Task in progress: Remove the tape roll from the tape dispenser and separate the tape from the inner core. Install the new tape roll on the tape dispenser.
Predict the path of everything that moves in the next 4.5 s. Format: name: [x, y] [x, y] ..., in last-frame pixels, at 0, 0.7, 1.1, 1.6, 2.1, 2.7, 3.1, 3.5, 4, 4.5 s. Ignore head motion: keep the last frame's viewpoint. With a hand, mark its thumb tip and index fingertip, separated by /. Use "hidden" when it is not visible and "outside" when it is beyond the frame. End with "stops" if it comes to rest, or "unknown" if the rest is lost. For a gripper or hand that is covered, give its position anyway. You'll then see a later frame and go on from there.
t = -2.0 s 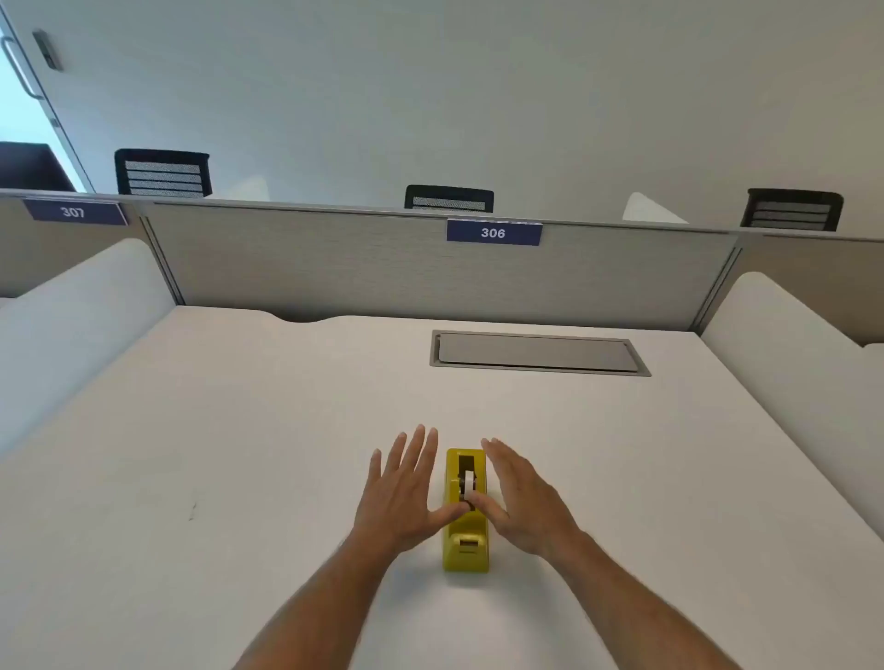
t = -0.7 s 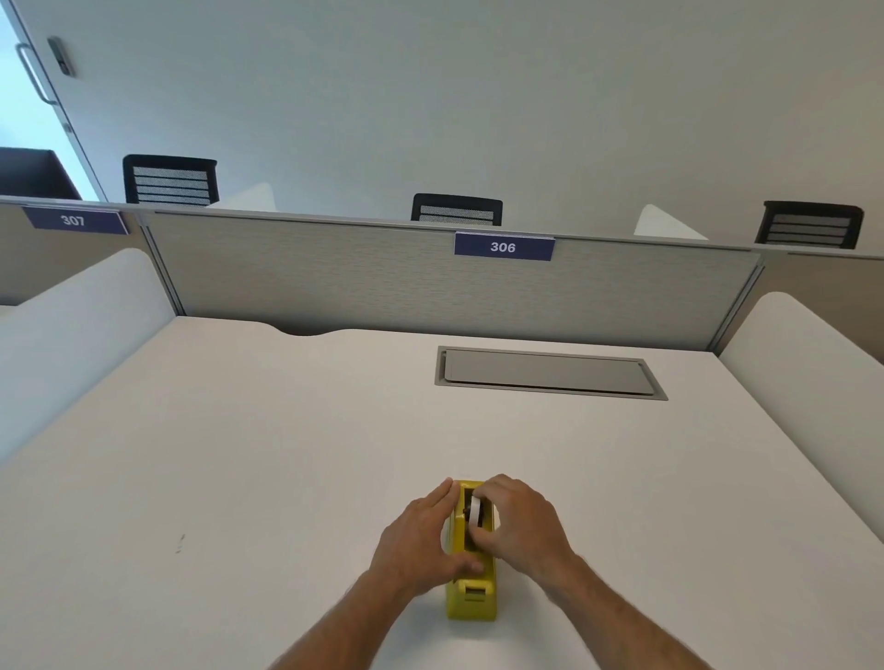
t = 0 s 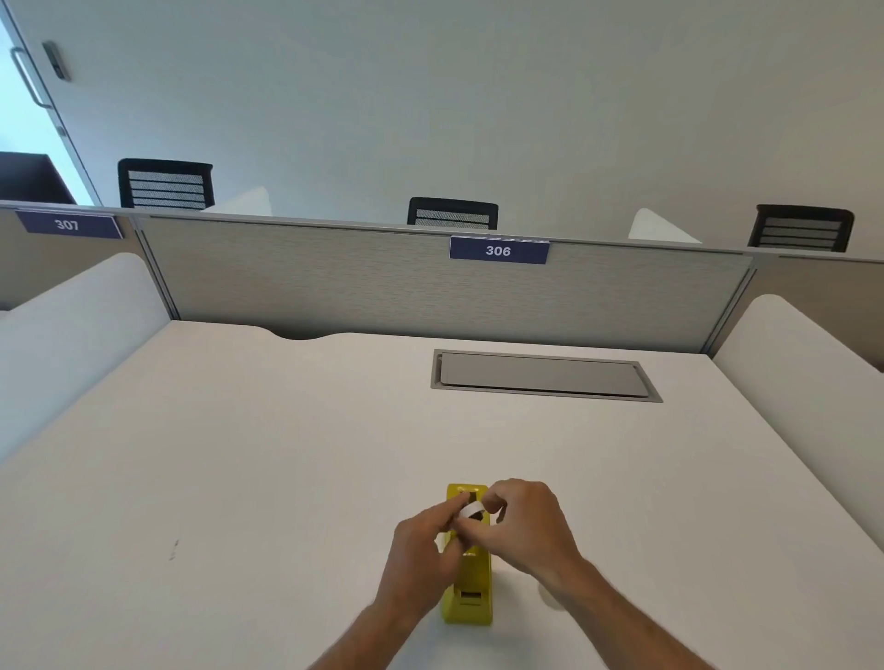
small white tape roll: [472, 512] [468, 519] [470, 521] [468, 524] [473, 537] [471, 516] [475, 515] [474, 516] [540, 529] [540, 542]
black inner core: [475, 517] [469, 520] [470, 521] [472, 517] [484, 526] [503, 506] [483, 515] [482, 510] [466, 506] [466, 509]
left hand: [463, 535]/[471, 495] [467, 539]/[483, 503] [469, 532]/[484, 503] [459, 520]/[481, 496] [466, 526]/[490, 500] [475, 510]/[459, 478] [489, 529]/[482, 486] [491, 520]/[488, 483] [478, 521]/[471, 490] [475, 524]/[470, 488]
right hand: [453, 520]/[485, 522] [475, 518]/[462, 503] [475, 515]/[463, 511] [497, 524]/[467, 506] [475, 545]/[474, 514] [506, 510]/[501, 498] [492, 508]/[480, 507] [490, 504]/[481, 496] [549, 523]/[543, 517] [529, 512]/[532, 500]

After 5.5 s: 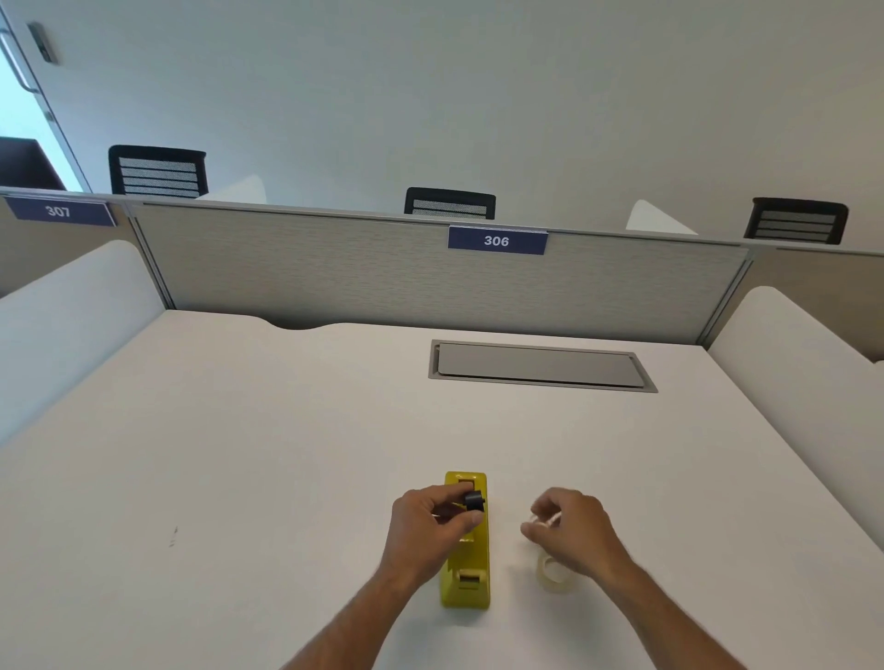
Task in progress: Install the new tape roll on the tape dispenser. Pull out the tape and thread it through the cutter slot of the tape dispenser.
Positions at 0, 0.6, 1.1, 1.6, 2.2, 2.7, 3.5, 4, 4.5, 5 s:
black inner core: [472, 503] [480, 507] [492, 509] [486, 513] [468, 497] [465, 502] [464, 511] stops
clear yellowish tape roll: [555, 572] [520, 526] [501, 513] [492, 514] [472, 497] [469, 499] [467, 509] stops
left hand: [476, 518]/[474, 487] [481, 521]/[482, 490] [490, 521]/[497, 489] [479, 526]/[493, 496] [462, 508]/[472, 484] [460, 508]/[468, 486] [463, 521]/[467, 483] [467, 521]/[468, 483] [476, 522]/[471, 486] [479, 527]/[471, 490]
right hand: [522, 534]/[534, 517] [515, 532]/[515, 509] [501, 516]/[495, 491] [486, 530]/[487, 495] [466, 523]/[467, 480] [463, 525]/[462, 478] [462, 528]/[456, 487] [463, 521]/[457, 491] [467, 512]/[461, 505] [469, 509]/[461, 503]

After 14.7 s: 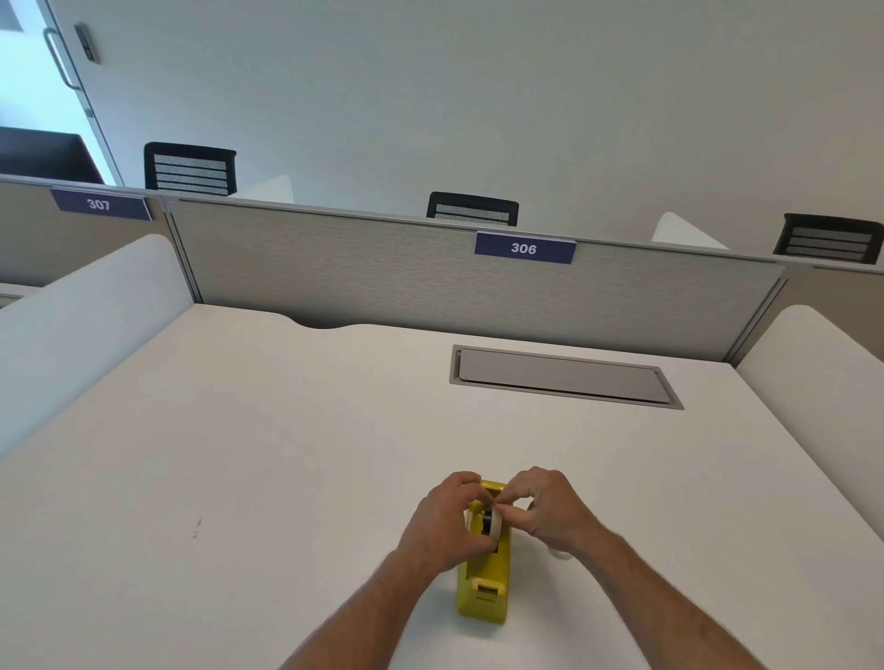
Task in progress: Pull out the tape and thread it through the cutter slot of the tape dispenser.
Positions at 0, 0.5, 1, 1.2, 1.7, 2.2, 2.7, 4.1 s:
right hand: [493, 512]/[489, 505] [494, 528]/[485, 507] [493, 521]/[486, 512] [493, 518]/[486, 512] [491, 520]/[488, 516] stops

